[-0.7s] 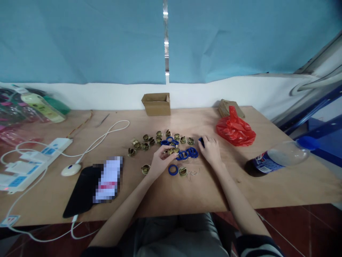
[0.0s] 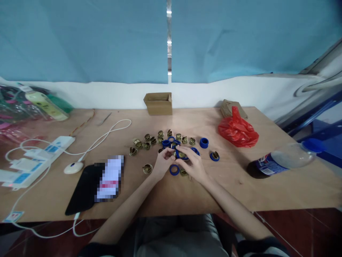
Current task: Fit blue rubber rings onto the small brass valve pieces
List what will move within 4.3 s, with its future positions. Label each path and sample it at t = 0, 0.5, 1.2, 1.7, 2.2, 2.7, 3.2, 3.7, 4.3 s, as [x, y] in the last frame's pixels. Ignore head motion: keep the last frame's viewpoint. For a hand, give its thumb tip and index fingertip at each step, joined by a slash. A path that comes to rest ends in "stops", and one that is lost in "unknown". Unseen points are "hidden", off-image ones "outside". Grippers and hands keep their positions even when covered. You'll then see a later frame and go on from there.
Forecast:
small brass valve piece: [180, 154] [179, 153] [178, 152] [180, 153] [180, 153] [180, 154] [180, 156] [188, 147] [183, 151]
blue rubber ring: [178, 153] [179, 153] [179, 152] [180, 153] [180, 153] [180, 154] [179, 156] [186, 147] [183, 151]
left hand: [176, 155]/[174, 153] [176, 154]/[180, 149] [177, 153]/[179, 149] [179, 156]/[182, 149] [179, 157]/[183, 149] [179, 157]/[182, 152] [177, 156]/[181, 154] [164, 143]/[168, 138] [170, 147]/[176, 143]
right hand: [176, 160]/[176, 148] [185, 152]/[185, 143] [184, 153]/[184, 156] [185, 153]/[185, 156] [184, 155]/[185, 158] [185, 157]/[185, 160] [183, 159]/[186, 163] [190, 150]/[191, 156] [186, 154]/[188, 158]

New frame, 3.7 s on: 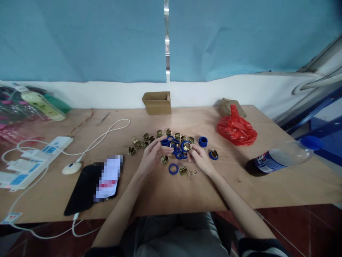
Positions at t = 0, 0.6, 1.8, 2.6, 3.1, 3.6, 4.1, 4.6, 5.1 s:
small brass valve piece: [186, 146] [182, 150] [179, 155] [174, 150] [176, 153] [176, 152] [177, 153] stops
blue rubber ring: [185, 146] [182, 150] [180, 154] [174, 151] [175, 154] stops
thin wire spring clip: hidden hidden hidden hidden [192, 172] [192, 172] [185, 151] [182, 152] hidden
left hand: [162, 142]/[167, 137] [169, 146]/[175, 143] [177, 152]/[178, 152] [179, 156]/[174, 147] [180, 158]/[177, 149] [181, 158]/[176, 148] [182, 160]/[176, 148] [182, 162]/[178, 151] [179, 160]/[179, 149]
right hand: [189, 149]/[190, 155] [185, 153]/[187, 157] [184, 155]/[188, 161] [199, 148]/[199, 149] [190, 173]/[194, 172] [190, 173]/[196, 175] [185, 150]/[187, 155] [181, 153]/[182, 155] [179, 157]/[183, 157]

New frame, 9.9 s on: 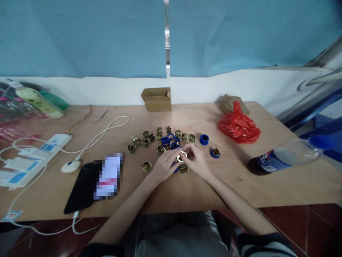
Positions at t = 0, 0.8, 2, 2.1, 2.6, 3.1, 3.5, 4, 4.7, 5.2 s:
small brass valve piece: [182, 156] [181, 155] [179, 151] [179, 152] [197, 147] [211, 144] [221, 142] [216, 145] stops
blue rubber ring: hidden [179, 156] [179, 151] [178, 152] [178, 151] [199, 137] [207, 141] [216, 147] stops
left hand: [181, 161]/[183, 150] [181, 160]/[180, 149] [179, 155]/[176, 143] [179, 156]/[176, 142] [180, 158]/[176, 144] [177, 153]/[178, 148] [177, 154]/[181, 153] [177, 154]/[180, 153] [170, 151]/[169, 144] [170, 149]/[168, 145]
right hand: [182, 153]/[184, 151] [180, 153]/[179, 153] [181, 154]/[180, 145] [180, 157]/[176, 146] [180, 156]/[175, 147] [201, 141]/[198, 132] [217, 142]/[217, 141] [196, 145]/[194, 141] [191, 149]/[188, 145] [189, 150]/[185, 145]

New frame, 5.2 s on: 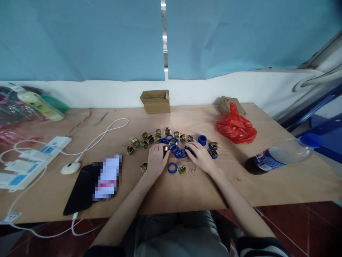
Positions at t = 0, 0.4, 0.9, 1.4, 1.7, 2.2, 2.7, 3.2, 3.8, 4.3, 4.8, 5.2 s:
small brass valve piece: [166, 148] [165, 150] [175, 152] [176, 153] [178, 152] [177, 152] [177, 152] [181, 152] [181, 154] [180, 153] [180, 155] [179, 150]
blue rubber ring: [188, 148] [188, 148] [184, 148] [177, 150] [177, 151] [176, 152] [177, 152] [181, 152] [181, 154] [180, 153] [180, 156] [179, 151]
left hand: [168, 150]/[167, 146] [167, 151]/[166, 146] [179, 157]/[172, 143] [180, 159]/[172, 140] [177, 158]/[169, 138] [173, 152]/[171, 139] [174, 151]/[172, 140] [178, 153]/[180, 149] [177, 153]/[178, 151] [177, 152]/[177, 150] [178, 153]/[179, 153] [179, 156]/[178, 150]
right hand: [187, 150]/[184, 146] [187, 150]/[183, 145] [185, 150]/[182, 144] [177, 157]/[174, 149] [178, 158]/[175, 146] [177, 160]/[174, 148] [180, 150]/[179, 150] [184, 149]/[182, 149] [184, 150]/[178, 150] [183, 153]/[178, 150] [183, 151]/[178, 152] [183, 153]/[181, 147]

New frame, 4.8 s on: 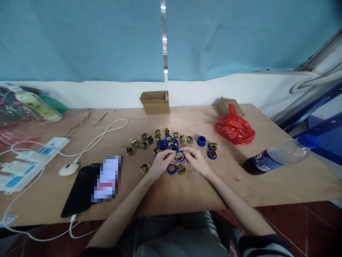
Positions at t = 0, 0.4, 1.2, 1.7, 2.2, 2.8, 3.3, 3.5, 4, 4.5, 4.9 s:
thin wire spring clip: hidden hidden hidden [193, 164] [193, 164] [193, 160] [184, 154] [181, 156] [183, 155] hidden hidden
left hand: [178, 153]/[179, 154] [179, 157]/[178, 151] [180, 157]/[179, 148] [180, 158]/[177, 149] [180, 158]/[176, 148] [180, 157]/[177, 148] [180, 158]/[175, 147] [181, 159]/[176, 148] [181, 161]/[178, 150] [179, 160]/[181, 153] [180, 161]/[178, 154]
right hand: [183, 152]/[178, 153] [183, 153]/[180, 147] [182, 155]/[179, 153] [196, 162]/[199, 160] [194, 163]/[198, 163] [194, 161]/[193, 162] [187, 154]/[188, 154] [184, 156]/[185, 156] [184, 155]/[184, 156] [181, 158]/[182, 157] [177, 161]/[182, 159]

